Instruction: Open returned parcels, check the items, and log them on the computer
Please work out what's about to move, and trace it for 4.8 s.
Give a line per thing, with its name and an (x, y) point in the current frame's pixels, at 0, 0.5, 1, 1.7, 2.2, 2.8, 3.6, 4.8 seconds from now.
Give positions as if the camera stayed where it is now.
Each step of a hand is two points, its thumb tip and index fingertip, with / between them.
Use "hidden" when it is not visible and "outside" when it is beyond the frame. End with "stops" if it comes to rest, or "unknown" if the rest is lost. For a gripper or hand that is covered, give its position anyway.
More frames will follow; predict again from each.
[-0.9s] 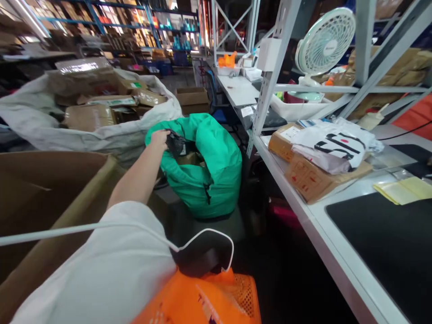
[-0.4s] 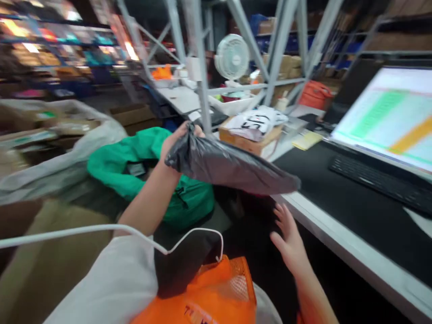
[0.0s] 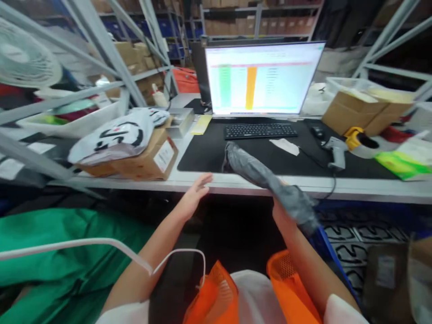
dark gray plastic mailer parcel: (270, 183) (241, 152) (241, 154) (243, 156) (241, 158) (233, 153) (240, 147) (261, 145)
gray handheld barcode scanner: (337, 151) (336, 142) (322, 144) (300, 146) (324, 151) (344, 154) stops
thin black knife: (310, 157) (310, 157) (310, 157) (310, 157) (310, 157) (307, 155) (304, 154) (275, 147)
left hand: (208, 184)/(211, 175) (239, 141)/(240, 141) (240, 143)/(237, 143) (243, 150)/(234, 134) (243, 153)/(234, 136) (232, 142)/(225, 134) (239, 142)/(233, 145) (255, 147)/(254, 153)
right hand: (266, 190)/(259, 188) (327, 161)/(331, 154) unknown

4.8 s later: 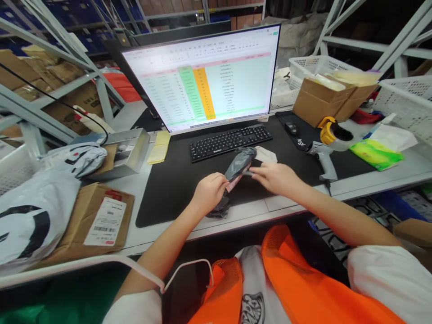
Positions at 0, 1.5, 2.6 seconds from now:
thin black knife: (250, 173) (288, 161) hidden
left hand: (227, 182)/(228, 187) (222, 157)/(220, 164) (237, 176)/(235, 175)
right hand: (259, 169)/(255, 164) (251, 175)/(250, 175) (257, 176)/(251, 169)

